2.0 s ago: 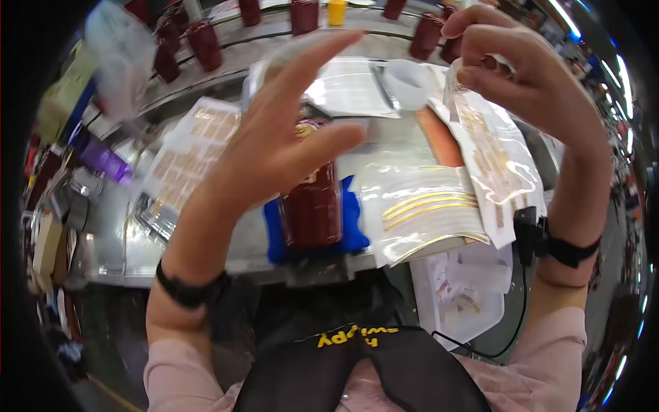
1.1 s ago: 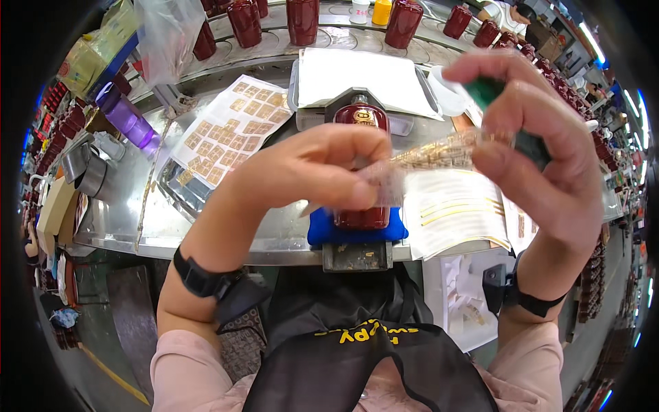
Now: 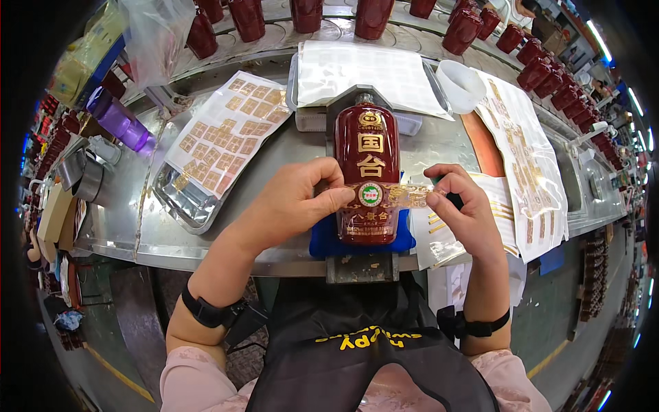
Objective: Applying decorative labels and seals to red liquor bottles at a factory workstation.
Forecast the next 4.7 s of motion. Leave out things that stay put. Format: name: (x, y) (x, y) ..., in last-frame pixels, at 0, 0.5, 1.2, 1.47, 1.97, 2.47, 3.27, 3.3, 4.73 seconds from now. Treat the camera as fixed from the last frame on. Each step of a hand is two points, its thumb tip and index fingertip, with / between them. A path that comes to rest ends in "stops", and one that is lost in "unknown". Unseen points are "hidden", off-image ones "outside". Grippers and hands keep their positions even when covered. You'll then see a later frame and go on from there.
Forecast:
green plastic squeegee: (445, 192) (443, 193) (440, 194) (436, 182) (414, 192) (418, 187) (406, 234) (402, 230) (406, 215)
left hand: (349, 195)/(334, 198) (348, 196)/(330, 197) (349, 195)/(332, 196) (350, 196)/(333, 196) (344, 191)/(327, 178) (353, 192)/(333, 156) (349, 186)/(333, 153) (350, 185)/(333, 152) (352, 252)/(334, 204)

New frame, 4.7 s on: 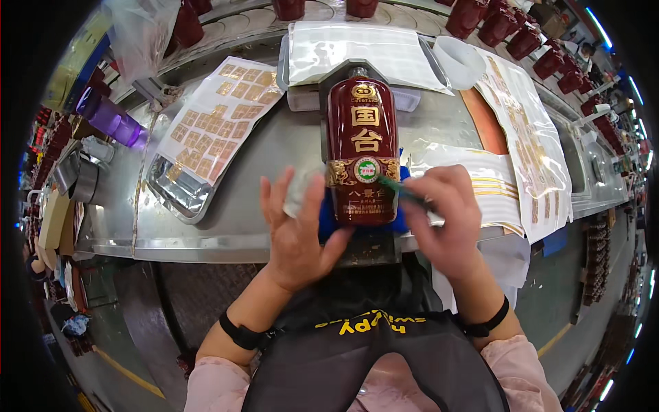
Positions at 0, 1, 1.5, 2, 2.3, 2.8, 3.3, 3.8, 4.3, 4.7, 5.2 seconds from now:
wide gold patterned band label with green emblem: (366, 170) (365, 174) (368, 174) (370, 173) (345, 174) (367, 173) (367, 173) (373, 172) (379, 174) stops
green plastic squeegee: (406, 194) (410, 183) hidden hidden hidden hidden hidden (426, 178) (441, 180) (434, 182) (432, 183)
left hand: (351, 234)/(330, 184) (348, 197)/(318, 146) (373, 223)/(324, 142) (342, 172)/(327, 142) (405, 242)/(374, 169) (375, 227)/(345, 156) (367, 226)/(319, 153) (365, 222)/(343, 154) (364, 223)/(351, 159) (364, 223)/(357, 163) (362, 225)/(365, 164)
right hand: (405, 211)/(406, 191) (394, 221)/(384, 179) (399, 219)/(401, 171) (396, 219)/(396, 173) (397, 217)/(398, 173) (393, 220)/(395, 175) (413, 207)/(414, 169) (402, 176)/(403, 174) (414, 179)/(414, 181) (410, 177)/(410, 184) (409, 178)/(409, 185)

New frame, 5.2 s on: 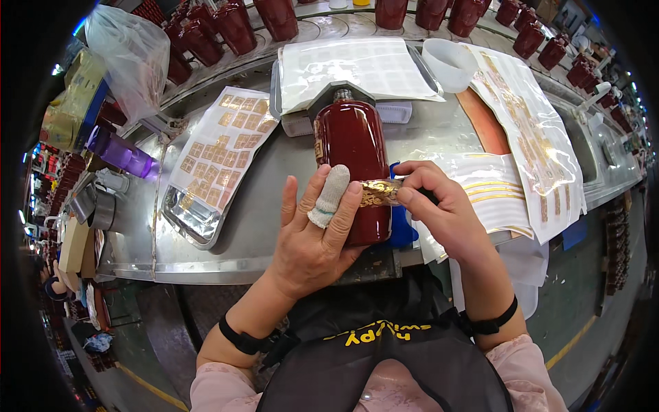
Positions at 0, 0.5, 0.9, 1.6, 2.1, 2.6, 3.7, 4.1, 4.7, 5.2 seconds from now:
red liquor bottle with gold lettering: (354, 168) (353, 167) (357, 153) (350, 167) (355, 168) (355, 167) (351, 160) (352, 166) stops
wide gold patterned band label with green emblem: (374, 193) (365, 191) (379, 196) (353, 195) (371, 191) (370, 193) (342, 196) (357, 194) stops
green plastic squeegee: (426, 195) (417, 191) (423, 200) (403, 204) (426, 194) (423, 196) (411, 202) (392, 212) (393, 170) (398, 233)
left hand: (361, 242)/(355, 184) (357, 245)/(366, 192) (365, 186)/(370, 168) (370, 249)/(333, 177) (378, 249)/(344, 183) (370, 242)/(342, 183) (361, 234)/(394, 203) (359, 239)/(328, 180) (350, 240)/(322, 177) (356, 235)/(321, 172)
right hand: (402, 193)/(404, 198) (392, 194)/(395, 192) (393, 205)/(399, 195) (370, 201)/(375, 194) (400, 189)/(401, 191) (397, 194)/(398, 196) (418, 183)/(412, 169) (395, 215)/(391, 195) (389, 198)/(390, 172) (400, 239)/(386, 225)

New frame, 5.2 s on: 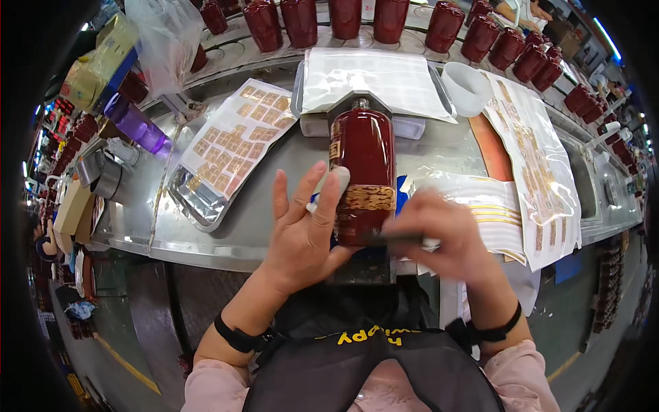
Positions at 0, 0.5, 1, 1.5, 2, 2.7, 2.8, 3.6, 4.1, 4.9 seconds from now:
green plastic squeegee: (396, 239) (407, 230) (415, 203) (401, 169) (398, 165) (366, 214) (374, 260) (355, 255) (417, 199) (392, 247)
left hand: (356, 238)/(332, 172) (349, 238)/(345, 199) (354, 249)/(383, 237) (347, 245)/(311, 191) (352, 240)/(326, 180) (366, 244)/(328, 182) (365, 244)/(326, 181) (371, 243)/(326, 180) (367, 238)/(353, 190) (362, 263)/(344, 211)
right hand: (397, 246)/(387, 230) (400, 242)/(396, 229) (406, 205)/(409, 193) (394, 179)/(398, 163) (392, 168)/(399, 152) (393, 235)/(376, 217) (386, 256)/(369, 239) (372, 241)/(361, 231) (416, 185)/(418, 182) (395, 252)/(396, 232)

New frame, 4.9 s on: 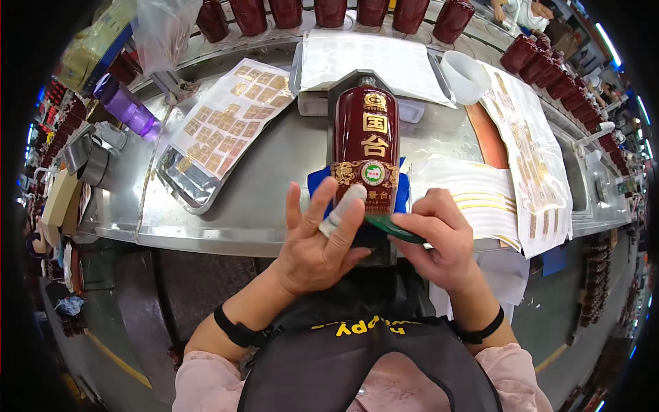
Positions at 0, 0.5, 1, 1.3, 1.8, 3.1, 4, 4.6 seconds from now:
green plastic squeegee: (395, 228) (357, 227) (410, 219) (433, 214) (390, 220) hidden (418, 198) (422, 204)
thin gold trim strip: hidden hidden hidden hidden hidden (442, 220) (371, 230) (368, 215)
left hand: (363, 245)/(348, 189) (342, 236)/(328, 192) (352, 247)/(352, 203) (360, 246)/(381, 208) (349, 232)/(360, 202) (334, 220)/(330, 179) (359, 229)/(359, 218) (338, 216)/(334, 213)
right hand: (398, 233)/(402, 212) (388, 234)/(382, 221) (410, 214)/(410, 203) (441, 200)/(437, 197) (404, 238)/(405, 219) (461, 230)/(463, 227) (389, 235)/(393, 228) (396, 221)/(401, 219)

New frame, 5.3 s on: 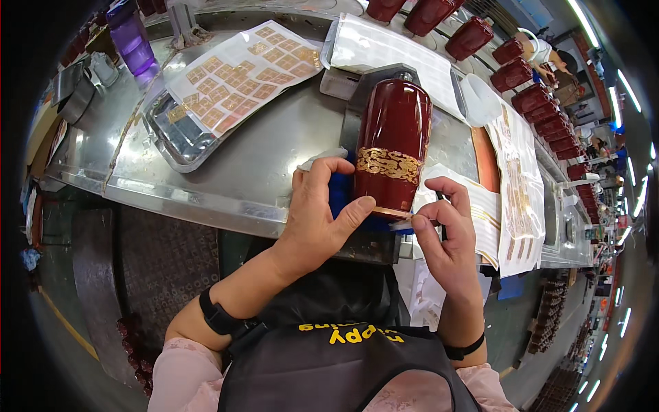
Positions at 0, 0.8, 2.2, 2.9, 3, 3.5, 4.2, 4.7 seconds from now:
green plastic squeegee: (441, 206) (433, 224) (432, 224) (429, 223) (428, 221) (440, 223) stops
left hand: (372, 203)/(343, 168) (372, 203)/(344, 167) (341, 194)/(332, 175) (342, 228)/(357, 218) (348, 234)/(367, 229) (351, 236)/(365, 240) (354, 235)/(370, 241) (356, 230)/(364, 238)
right hand: (417, 220)/(420, 221) (404, 218)/(415, 218) (402, 217)/(414, 218) (399, 216)/(412, 217) (400, 215)/(410, 217) (419, 230)/(419, 231) (422, 236)/(423, 231) (422, 234)/(427, 233)

